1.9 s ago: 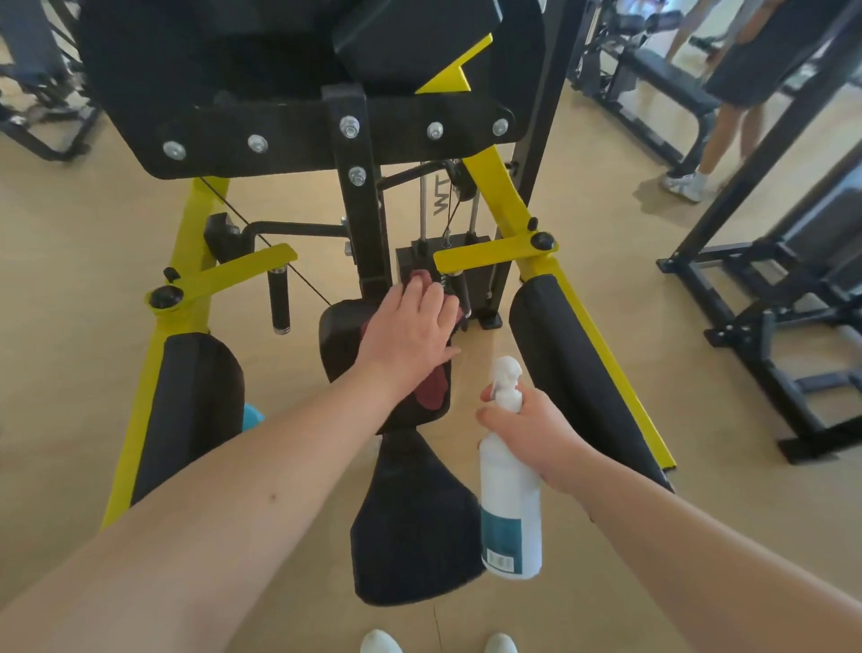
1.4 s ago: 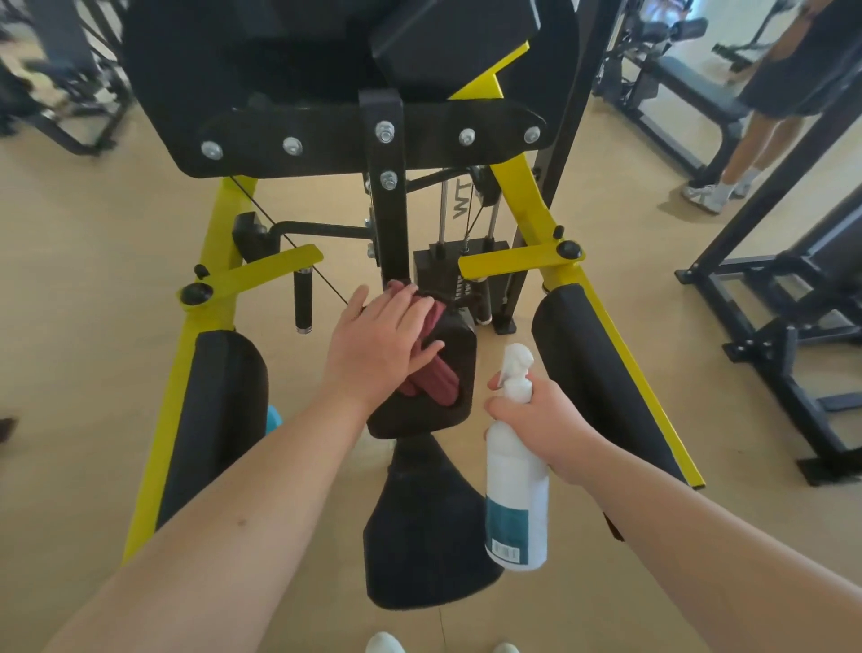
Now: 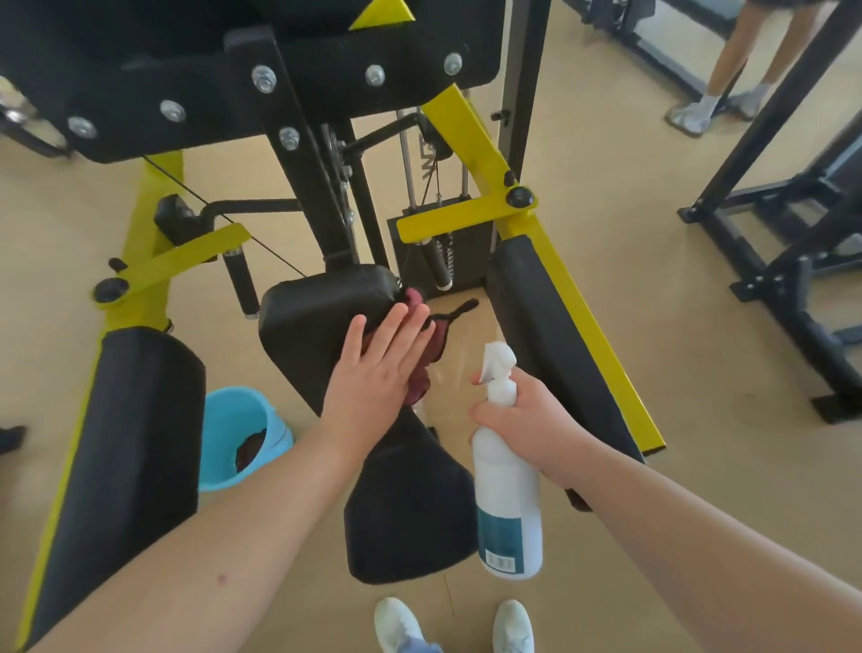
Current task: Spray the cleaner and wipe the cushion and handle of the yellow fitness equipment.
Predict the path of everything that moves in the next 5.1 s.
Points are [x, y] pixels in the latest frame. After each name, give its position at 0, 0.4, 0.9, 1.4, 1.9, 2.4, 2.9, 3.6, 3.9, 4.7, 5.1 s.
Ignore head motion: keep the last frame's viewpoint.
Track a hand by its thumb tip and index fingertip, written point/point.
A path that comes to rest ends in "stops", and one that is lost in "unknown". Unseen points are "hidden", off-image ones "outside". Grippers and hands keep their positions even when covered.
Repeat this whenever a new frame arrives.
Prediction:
white spray bottle with teal label: [506, 478] [454, 443] [430, 422] [428, 429] [439, 425] [427, 447] [436, 448] [426, 460] [427, 460] [444, 452] [457, 450]
maroon cleaning cloth: [420, 343] [393, 338] [381, 342] [382, 357] [377, 342] [369, 379] [333, 356] [318, 351] [340, 404] [376, 398] [380, 348]
left hand: [409, 366]/[423, 314] [395, 362]/[391, 314] [403, 360]/[370, 326] [398, 369]/[369, 339] [413, 363]/[388, 317] [392, 393]/[347, 367] [361, 361]/[289, 337] [321, 356]/[255, 339] [342, 402]/[311, 391] [424, 410]/[394, 373] [421, 353]/[373, 318]
right hand: [470, 407]/[474, 386] [411, 394]/[410, 357] [404, 385]/[397, 360] [400, 405]/[393, 376] [411, 395]/[407, 373] [398, 420]/[390, 397] [406, 424]/[399, 395] [396, 435]/[388, 403] [398, 430]/[390, 409] [415, 420]/[415, 398] [433, 419]/[433, 397]

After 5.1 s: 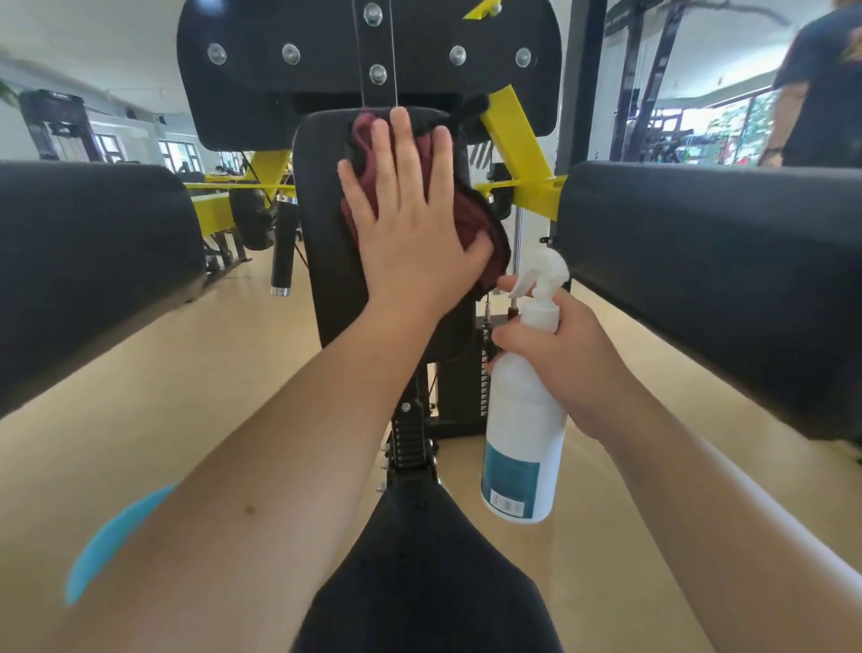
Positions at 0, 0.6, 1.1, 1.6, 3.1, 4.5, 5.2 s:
white spray bottle with teal label: [527, 400] [523, 448] [500, 398] [500, 410] [529, 359] [572, 365] [572, 386]
maroon cleaning cloth: [431, 202] [405, 333] [386, 238] [392, 326] [486, 338] [515, 272] [513, 312]
left hand: [483, 225]/[434, 128] [442, 355]/[425, 287] [440, 252]/[387, 161] [422, 349]/[417, 289] [499, 319]/[482, 310] [515, 254]/[470, 212] [516, 321]/[510, 278]
right hand: [491, 327]/[495, 284] [485, 378]/[496, 350] [464, 330]/[464, 290] [470, 345]/[476, 310] [502, 302]/[509, 295] [541, 311]/[560, 300] [541, 332]/[568, 280]

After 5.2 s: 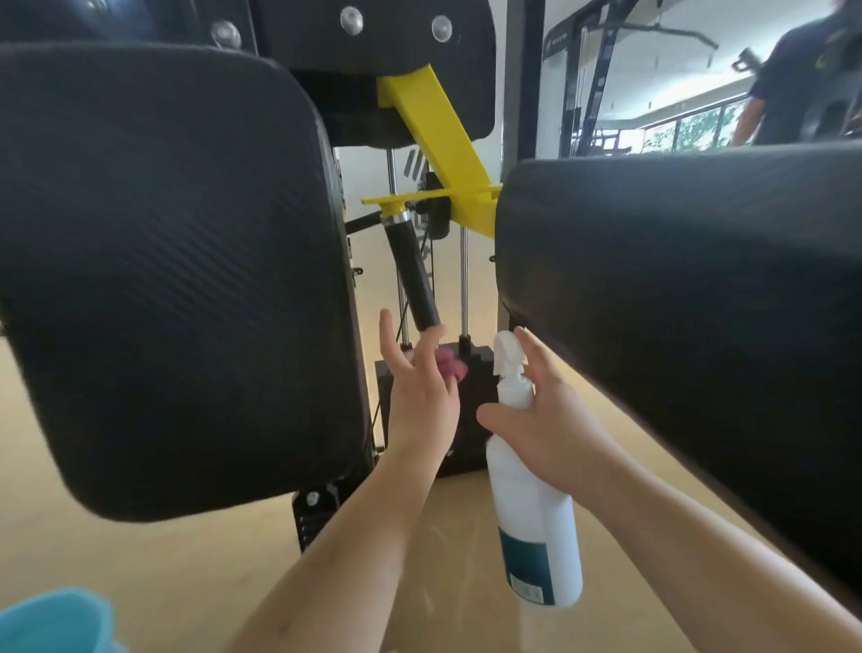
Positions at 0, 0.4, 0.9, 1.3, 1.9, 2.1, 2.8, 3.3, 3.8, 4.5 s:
white spray bottle with teal label: [531, 485] [533, 518] [504, 540] [517, 635] [513, 579] [553, 227] outside [648, 57] [620, 92] [581, 123]
maroon cleaning cloth: [448, 365] [454, 391] [453, 460] [473, 501] [462, 355] [451, 235] [455, 198] [457, 181] [414, 189] [412, 197]
left hand: [454, 376]/[441, 321] [446, 369]/[430, 369] [449, 403]/[471, 415] [449, 502]/[472, 471] [392, 383]/[457, 332] [407, 256]/[456, 223] outside [412, 159]/[386, 153] [424, 188]/[380, 173] [421, 199]/[403, 185]
right hand: [483, 404]/[516, 324] [485, 439]/[500, 363] [464, 461]/[469, 424] [493, 550]/[492, 519] [433, 397]/[447, 339] [459, 151]/[448, 129] outside [526, 50]/[504, 100] [533, 111]/[538, 96] [485, 128]/[476, 127]

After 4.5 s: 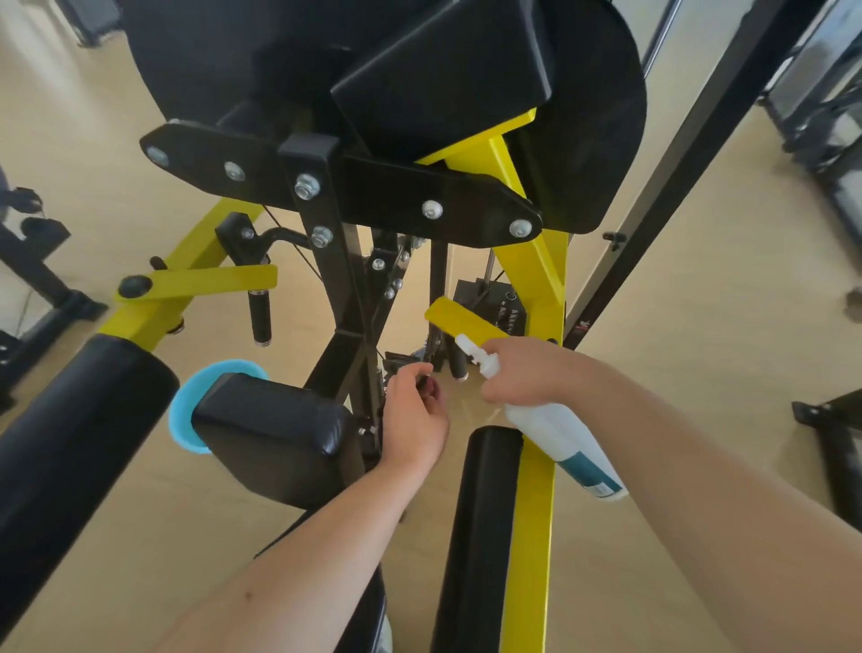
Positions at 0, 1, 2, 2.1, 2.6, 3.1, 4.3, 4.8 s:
white spray bottle with teal label: [552, 424] [560, 398] [555, 404] [553, 407] [554, 408] [554, 413] [500, 384] [344, 360]
maroon cleaning cloth: [427, 388] [477, 365] [466, 380] [472, 386] [473, 391] [493, 407] [375, 334] [217, 316]
left hand: [431, 394]/[429, 365] [464, 343]/[438, 332] [487, 346]/[474, 342] [479, 351]/[471, 345] [487, 340]/[482, 350] [484, 356]/[475, 365] [346, 255]/[355, 263] [184, 324]/[199, 296]
right hand: [482, 390]/[488, 368] [489, 362]/[507, 355] [487, 370]/[500, 358] [487, 373]/[498, 361] [485, 377]/[500, 363] [486, 377]/[490, 363] [424, 360]/[401, 321] [273, 332]/[261, 277]

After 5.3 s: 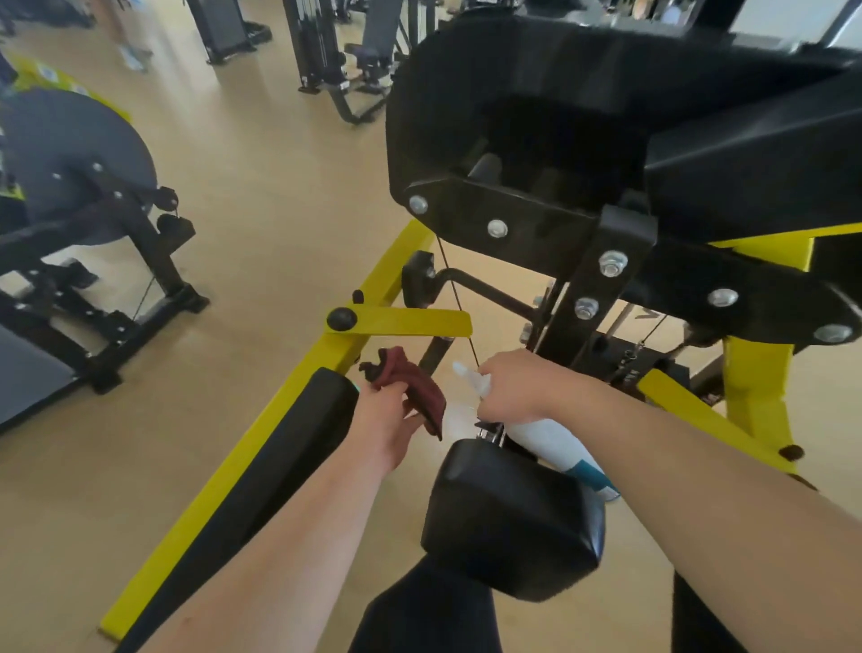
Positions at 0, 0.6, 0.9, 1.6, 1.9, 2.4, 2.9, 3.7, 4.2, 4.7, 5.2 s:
white spray bottle with teal label: [545, 438] [524, 403] [520, 398] [520, 398] [519, 397] [521, 400] [521, 400] [519, 402] [521, 403] [519, 402] [524, 410]
maroon cleaning cloth: [412, 385] [408, 370] [417, 356] [437, 346] [428, 349] [436, 349] [431, 359] [435, 370] [457, 374] [483, 325] [443, 422]
left hand: [410, 387]/[404, 373] [401, 360]/[408, 350] [429, 353]/[433, 345] [454, 355]/[460, 350] [448, 349]/[414, 323] [448, 349]/[443, 339] [434, 360]/[431, 348] [443, 368]/[443, 357] [444, 348]/[449, 353] [443, 344]/[444, 346] [428, 396]/[428, 392]
right hand: [483, 410]/[475, 383] [462, 357]/[469, 341] [463, 361]/[447, 317] [465, 360]/[451, 315] [466, 361]/[451, 306] [465, 363]/[451, 312] [465, 364]/[450, 313] [466, 371]/[447, 313] [465, 369]/[446, 313] [466, 369]/[445, 311] [472, 374]/[451, 319]

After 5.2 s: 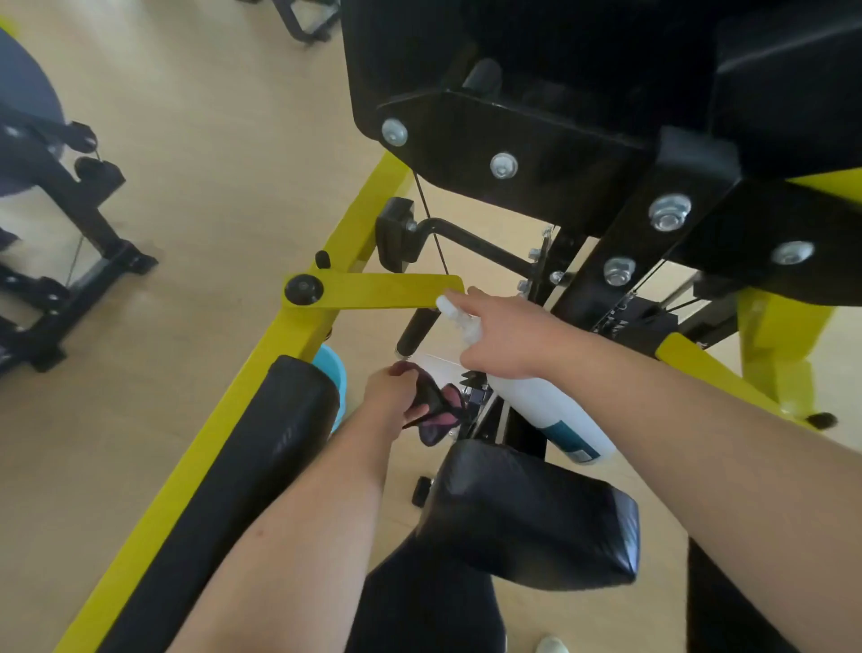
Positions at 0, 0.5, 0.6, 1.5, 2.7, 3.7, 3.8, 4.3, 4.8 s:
white spray bottle with teal label: [533, 393] [581, 437] [600, 445] outside outside outside outside outside outside
maroon cleaning cloth: [434, 401] [446, 408] [453, 407] outside outside [377, 644] [374, 643] outside outside
left hand: [414, 372]/[414, 367] [450, 390]/[449, 385] [445, 397]/[454, 378] [523, 628]/[489, 637] outside [387, 616]/[383, 598] [386, 618]/[381, 595] [369, 639]/[363, 615] outside/[399, 638]
right hand: [470, 353]/[441, 286] [507, 392]/[484, 332] [520, 398]/[495, 338] outside/[579, 576] outside [446, 643]/[457, 648] [463, 645]/[470, 651] outside outside

